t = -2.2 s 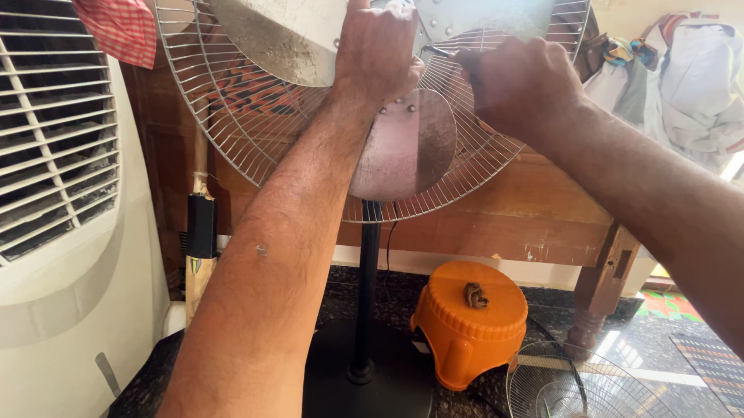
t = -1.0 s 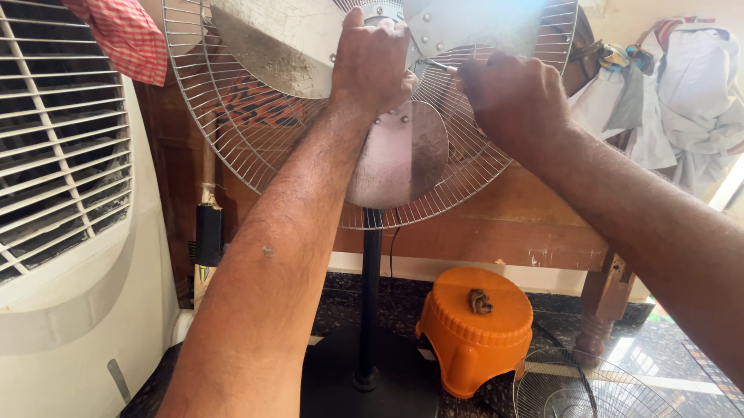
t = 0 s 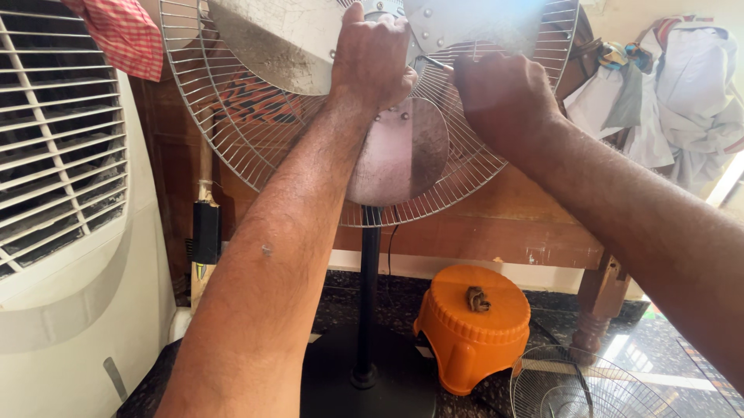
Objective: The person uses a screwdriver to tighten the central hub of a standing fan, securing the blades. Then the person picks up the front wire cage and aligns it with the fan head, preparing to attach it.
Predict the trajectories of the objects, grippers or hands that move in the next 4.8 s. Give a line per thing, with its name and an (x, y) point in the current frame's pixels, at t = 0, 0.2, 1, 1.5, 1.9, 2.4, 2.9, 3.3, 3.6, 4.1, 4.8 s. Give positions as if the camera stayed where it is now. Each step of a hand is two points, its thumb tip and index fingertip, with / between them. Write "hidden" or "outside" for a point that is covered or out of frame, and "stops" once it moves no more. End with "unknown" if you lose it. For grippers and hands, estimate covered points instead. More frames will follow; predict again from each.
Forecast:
blue-handled screwdriver: (453, 70) (454, 72) (451, 64) (451, 71) (449, 67) (445, 65) (444, 64) (458, 76) (482, 114) (510, 105) (490, 132)
three-blade metal fan rotor: (388, 51) (390, 52) (392, 50) (388, 53) (390, 51) (392, 49) (392, 49) (393, 52) (394, 60) (392, 73) (386, 69)
left hand: (409, 64)/(388, 44) (409, 62)/(396, 45) (408, 59)/(396, 44) (410, 66)/(396, 45) (409, 61)/(396, 42) (415, 63)/(399, 43) (417, 62)/(396, 47) (417, 69)/(398, 47) (398, 72)/(401, 27) (379, 89)/(372, 12) (406, 71)/(371, 30)
right hand: (467, 86)/(471, 77) (457, 87)/(468, 83) (475, 84)/(466, 74) (474, 84)/(465, 81) (471, 82)/(456, 75) (463, 82)/(455, 76) (463, 81)/(461, 78) (481, 91)/(461, 77) (509, 135)/(485, 108) (524, 146)/(517, 105) (503, 161)/(495, 123)

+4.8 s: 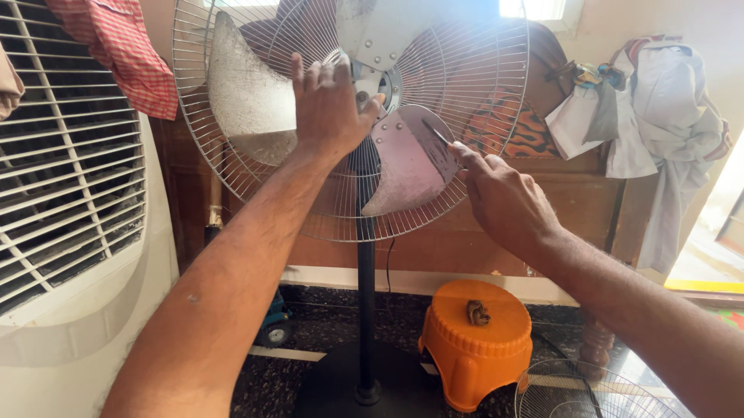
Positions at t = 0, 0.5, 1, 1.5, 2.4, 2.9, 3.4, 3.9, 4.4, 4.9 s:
blue-handled screwdriver: (453, 147) (456, 130) (447, 67) (403, 38) (387, 77) (391, 74) (387, 67) (388, 68) (393, 59) (407, 52)
three-blade metal fan rotor: (363, 96) (361, 93) (362, 86) (363, 81) (358, 101) (356, 97) (356, 97) (358, 96) (347, 102) (359, 83)
left hand: (381, 97)/(346, 64) (386, 94)/(360, 72) (391, 107)/(376, 75) (386, 106)/(375, 61) (353, 130)/(329, 133) (336, 110)/(336, 108) (320, 112)/(330, 121) (345, 96)/(339, 96) (325, 133)/(330, 129) (369, 101)/(351, 75)
right hand: (467, 173)/(458, 139) (469, 162)/(462, 128) (467, 104)/(457, 63) (414, 57)/(405, 36) (396, 84)/(404, 78) (396, 82)/(404, 71) (395, 75)/(402, 65) (393, 77)/(401, 67) (400, 71)/(412, 61) (415, 63)/(420, 54)

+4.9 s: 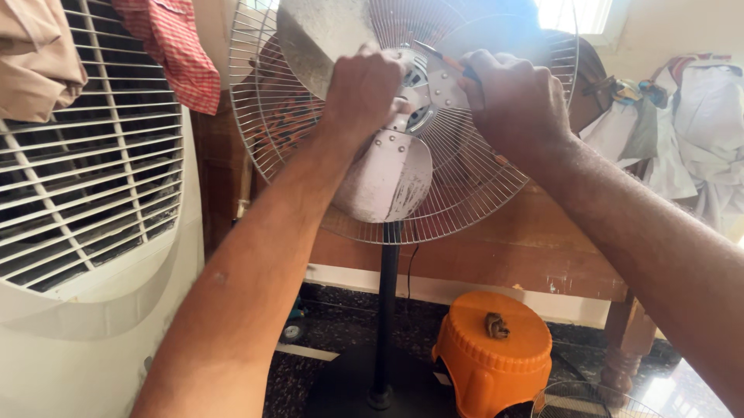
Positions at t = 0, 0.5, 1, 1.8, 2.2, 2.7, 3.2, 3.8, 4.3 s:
blue-handled screwdriver: (456, 64) (460, 61) (473, 48) (483, 39) (481, 43) (486, 40) (483, 32) (435, 70) (422, 59)
three-blade metal fan rotor: (401, 92) (395, 105) (400, 107) (400, 107) (398, 97) (396, 100) (397, 108) (397, 108) (405, 106)
left hand: (408, 110)/(392, 83) (399, 62)/(400, 71) (387, 16)/(393, 14) (390, 73)/(400, 56) (397, 89)/(406, 78) (389, 94)/(394, 85) (406, 62)/(409, 59) (394, 147)/(369, 132) (424, 106)/(407, 101)
right hand: (463, 75)/(468, 66) (468, 70)/(473, 63) (483, 68)/(486, 58) (496, 60)/(503, 53) (495, 63)/(499, 59) (499, 62)/(501, 59) (498, 60)/(500, 59) (453, 72)/(456, 73) (447, 71)/(438, 65)

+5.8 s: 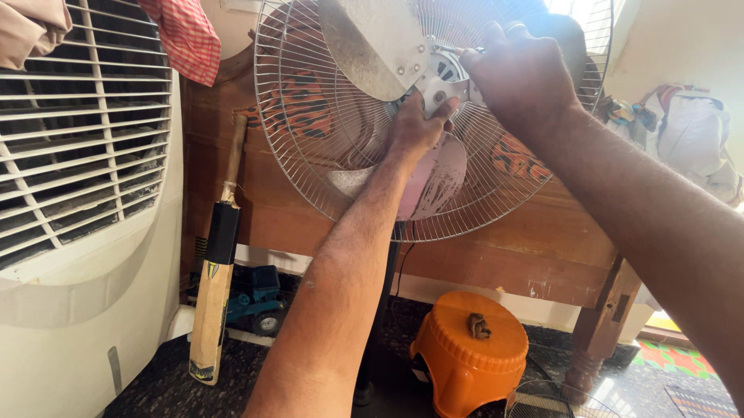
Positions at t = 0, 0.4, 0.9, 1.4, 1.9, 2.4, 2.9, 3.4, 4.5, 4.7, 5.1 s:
blue-handled screwdriver: (465, 53) (469, 51) (463, 49) (455, 46) (453, 45) (453, 47) (453, 48) (459, 56) (454, 119) (420, 164) (372, 169)
left hand: (458, 101)/(446, 107) (456, 101)/(447, 102) (458, 101)/(447, 98) (456, 101)/(441, 99) (456, 100)/(443, 102) (455, 101)/(443, 103) (457, 103)/(440, 101) (454, 104)/(439, 105) (401, 157)/(384, 133) (407, 166)/(422, 166) (369, 146)/(386, 152)
right hand: (482, 66)/(474, 57) (487, 66)/(481, 59) (482, 63)/(474, 52) (461, 55)/(486, 56) (481, 68)/(477, 63) (475, 62)/(473, 58) (481, 65)/(477, 64) (478, 65)/(470, 63) (466, 137)/(464, 135) (424, 174)/(441, 149) (418, 143)/(432, 120)

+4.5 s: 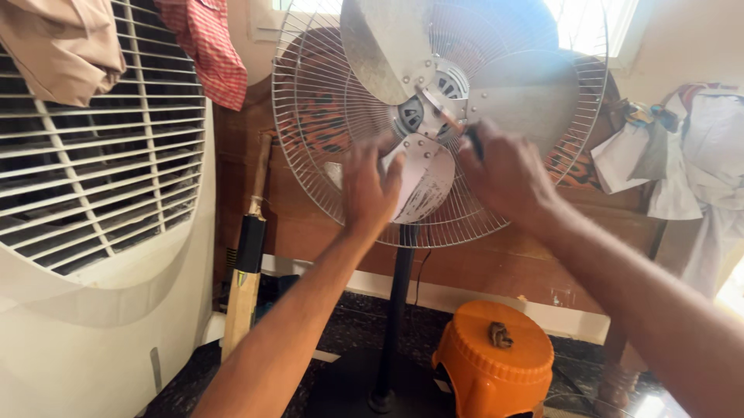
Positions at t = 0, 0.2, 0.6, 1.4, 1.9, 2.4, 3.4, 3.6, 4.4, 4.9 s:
blue-handled screwdriver: (456, 124) (425, 167) (382, 174) (359, 120) (358, 113) (369, 109) hidden hidden hidden hidden
left hand: (408, 162)/(392, 140) (412, 169)/(429, 170) (379, 152)/(395, 158) (362, 123)/(354, 118) (366, 116)/(364, 110) (368, 114)/(365, 114) (381, 114)/(374, 121) (387, 112)/(379, 118) (377, 113)/(368, 117) (374, 114)/(369, 112)
right hand: (467, 141)/(466, 139) (429, 177)/(445, 152) (423, 148)/(437, 126) (454, 115)/(408, 99) (440, 116)/(405, 106) (430, 113)/(407, 111) (432, 117)/(406, 110) (424, 129)/(406, 109) (428, 109)/(409, 115) (424, 105)/(403, 107)

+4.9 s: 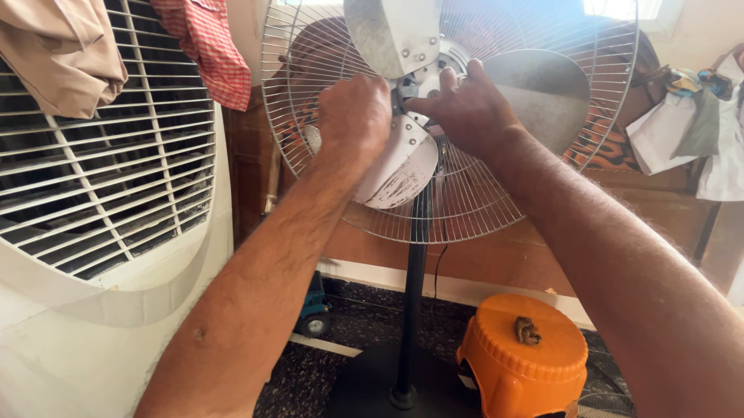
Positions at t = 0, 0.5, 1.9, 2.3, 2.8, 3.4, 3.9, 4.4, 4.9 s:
left hand: (376, 111)/(372, 109) (370, 109)/(367, 110) (364, 101)/(356, 109) (366, 110)/(358, 111) (369, 109)/(364, 110) (373, 114)/(367, 112) (382, 112)/(372, 115) (374, 107)/(368, 108) (372, 104)/(364, 106)
right hand: (431, 98)/(409, 101) (438, 101)/(415, 106) (432, 105)/(417, 108) (434, 107)/(414, 107) (429, 117)/(413, 105) (428, 118)/(410, 105) (437, 101)/(417, 102) (430, 114)/(418, 106) (434, 102)/(412, 103)

